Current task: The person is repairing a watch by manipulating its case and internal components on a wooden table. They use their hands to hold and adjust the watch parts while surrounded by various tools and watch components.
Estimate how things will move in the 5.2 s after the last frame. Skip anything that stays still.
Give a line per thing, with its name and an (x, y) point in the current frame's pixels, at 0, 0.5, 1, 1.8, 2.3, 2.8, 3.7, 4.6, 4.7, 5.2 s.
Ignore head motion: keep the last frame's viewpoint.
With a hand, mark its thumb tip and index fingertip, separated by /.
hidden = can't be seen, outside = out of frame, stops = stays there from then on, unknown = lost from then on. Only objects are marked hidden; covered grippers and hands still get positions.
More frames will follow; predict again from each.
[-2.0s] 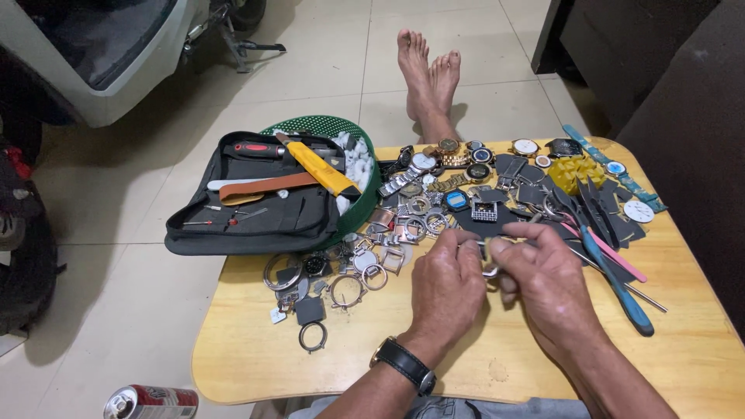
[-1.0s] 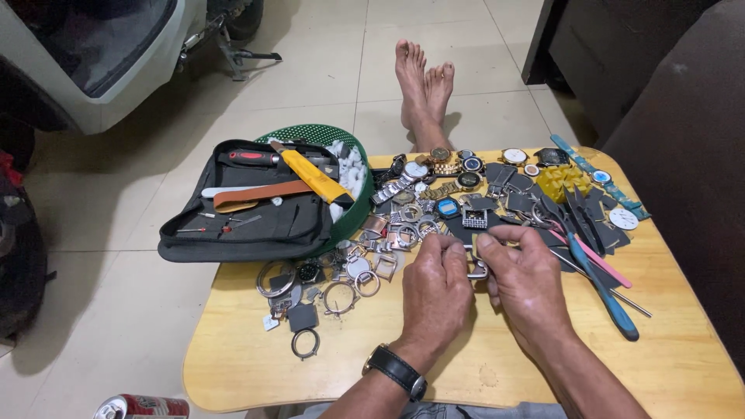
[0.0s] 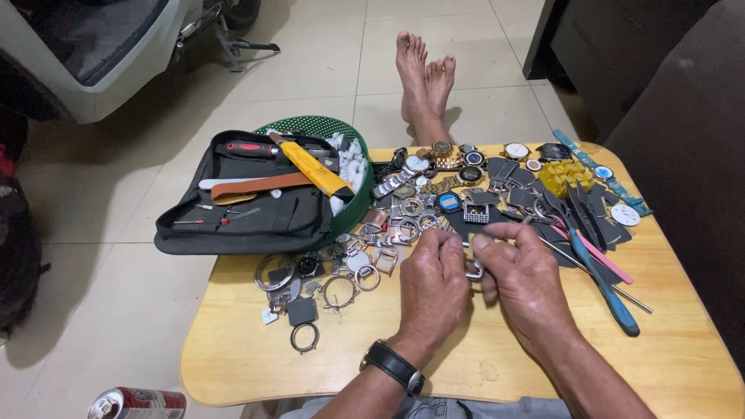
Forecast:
right hand: (480, 247)/(483, 232) (471, 260)/(476, 231) (478, 256)/(485, 234) (483, 248)/(493, 230) (485, 256)/(486, 243) (486, 248)/(497, 228) (499, 229)/(510, 226) (483, 241)/(503, 244) (495, 233)/(513, 239) (483, 242)/(503, 246)

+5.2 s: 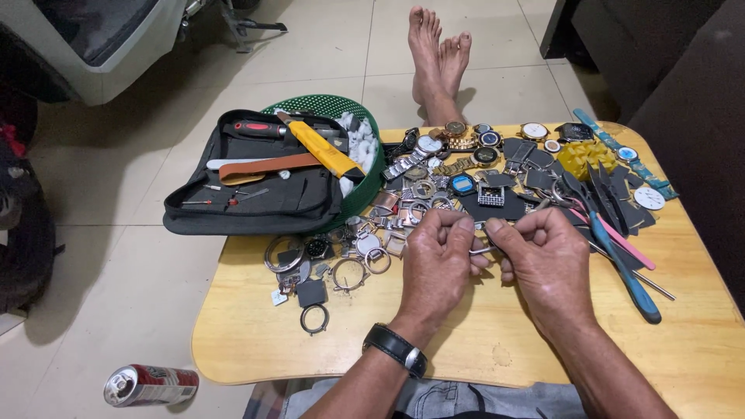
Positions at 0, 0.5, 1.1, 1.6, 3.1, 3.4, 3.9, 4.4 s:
silver square watch case: (481, 237) (488, 238) (490, 242) (498, 243) (498, 240) (495, 238) (501, 245) (503, 245)
small dark gray sandpaper piece: (490, 236) (494, 234) hidden hidden hidden hidden hidden (509, 238)
left hand: (463, 222)/(471, 222) (472, 225)/(478, 224) (474, 226)/(481, 225) (484, 233)/(487, 238) (484, 233)/(490, 229) (485, 233)/(491, 228) (486, 236)/(495, 235) (492, 244)/(497, 240)
right hand: (496, 224)/(516, 229) (501, 215)/(515, 210) (501, 222)/(517, 208) (510, 220)/(523, 208) (528, 211)/(538, 205) (525, 208)/(535, 203) (515, 212)/(527, 206) (520, 225)/(512, 220)

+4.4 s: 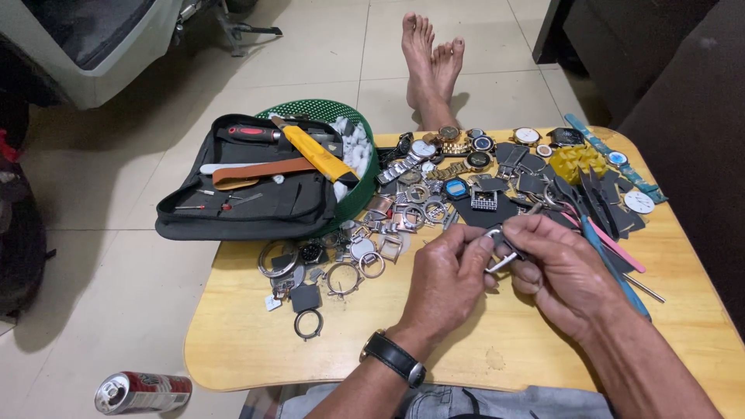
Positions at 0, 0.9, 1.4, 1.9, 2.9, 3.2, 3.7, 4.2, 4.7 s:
silver square watch case: (499, 250) (497, 249) (503, 253) (501, 254) (501, 254) (501, 252) (485, 245) stops
small dark gray sandpaper piece: (505, 243) (503, 246) (506, 249) (504, 249) (506, 250) (505, 248) (488, 243) stops
left hand: (489, 250)/(493, 245) (489, 247)/(492, 243) (494, 250)/(500, 244) (491, 249)/(498, 247) (494, 250)/(495, 248) (494, 249)/(494, 249) (478, 240)/(480, 239) (473, 236)/(479, 230) (472, 236)/(477, 234)
right hand: (516, 230)/(508, 225) (514, 223)/(511, 214) (513, 224)/(508, 213) (512, 227)/(509, 216) (514, 224)/(507, 219) (514, 221)/(510, 214) (501, 234)/(500, 221) (504, 220)/(513, 210) (505, 223)/(517, 214)

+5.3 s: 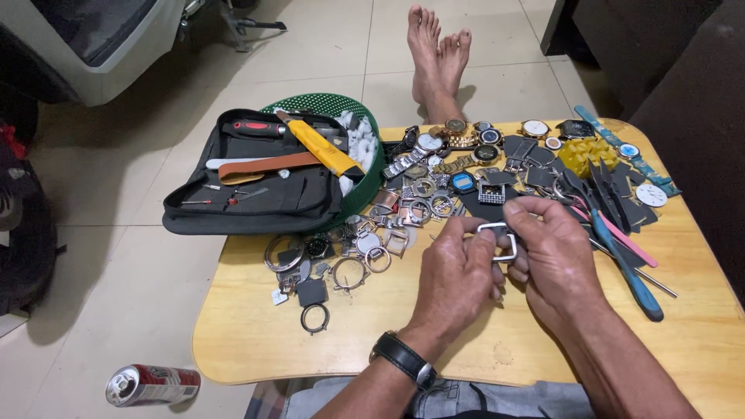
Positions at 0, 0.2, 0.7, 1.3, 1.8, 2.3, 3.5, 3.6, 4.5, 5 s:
silver square watch case: (497, 242) (493, 234) (485, 229) (493, 238) stops
left hand: (485, 234)/(493, 227) (475, 228)/(485, 227) (473, 219)/(481, 217) (476, 228)/(487, 227) (473, 224)/(485, 226) (476, 228)/(487, 228) (485, 228)/(486, 227) (484, 229)/(488, 228) (475, 226)/(485, 228) (472, 225)/(480, 225)
right hand: (514, 203)/(519, 200) (513, 213)/(517, 203) (500, 217)/(507, 210) (509, 215)/(513, 207) (510, 216)/(519, 206) (510, 213)/(521, 205) (523, 225)/(520, 198) (510, 230)/(513, 202) (504, 217)/(517, 208) (497, 217)/(508, 210)

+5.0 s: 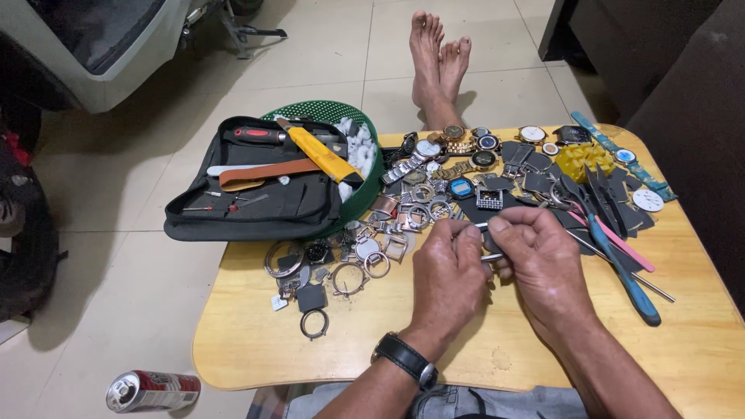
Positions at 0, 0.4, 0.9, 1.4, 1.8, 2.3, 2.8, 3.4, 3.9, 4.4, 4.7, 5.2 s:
left hand: (467, 231)/(475, 231) (487, 243)/(485, 240) (472, 234)/(480, 236) (471, 230)/(482, 239) (472, 236)/(483, 240) (469, 234)/(474, 238) (471, 234)/(476, 239) (482, 240)/(478, 249) (482, 240)/(482, 243) (476, 237)/(482, 245) (478, 234)/(487, 239) (480, 235)/(491, 242)
right hand: (492, 223)/(503, 215) (512, 221)/(513, 216) (502, 220)/(513, 213) (494, 232)/(501, 220) (508, 220)/(512, 214) (504, 222)/(516, 214) (498, 224)/(510, 216) (508, 226)/(513, 215) (503, 231)/(503, 224) (502, 220)/(510, 213) (512, 223)/(502, 215) (513, 224)/(495, 214)

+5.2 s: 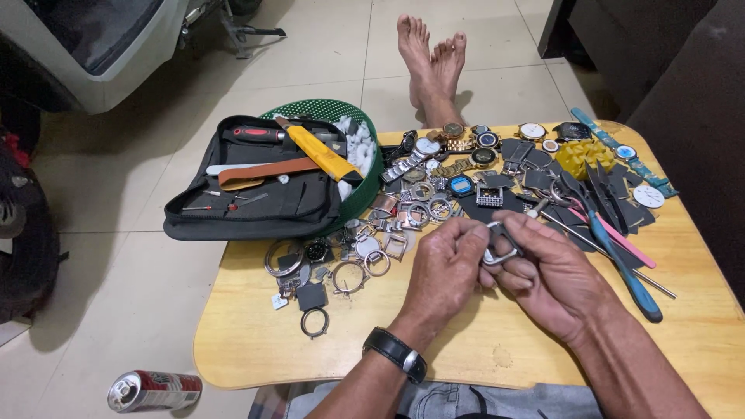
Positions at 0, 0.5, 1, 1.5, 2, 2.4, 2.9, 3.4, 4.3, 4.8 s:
silver square watch case: (498, 242) (489, 241) (488, 245) (489, 244) (488, 242) (478, 238) (482, 236) (479, 238) (496, 253) (492, 251)
left hand: (480, 230)/(491, 238) (467, 229)/(477, 234) (468, 232)/(477, 239) (469, 233)/(476, 240) (465, 230)/(471, 237) (460, 228)/(469, 232) (460, 226)/(475, 230) (457, 230)/(472, 231) (478, 235)/(488, 245) (476, 238)/(482, 246)
right hand: (513, 219)/(495, 209) (502, 219)/(511, 210) (503, 218)/(513, 207) (503, 214)/(510, 205) (494, 219)/(503, 208) (490, 228)/(501, 222) (508, 221)/(520, 211) (495, 220)/(508, 210) (495, 219)/(508, 209) (489, 224)/(493, 211)

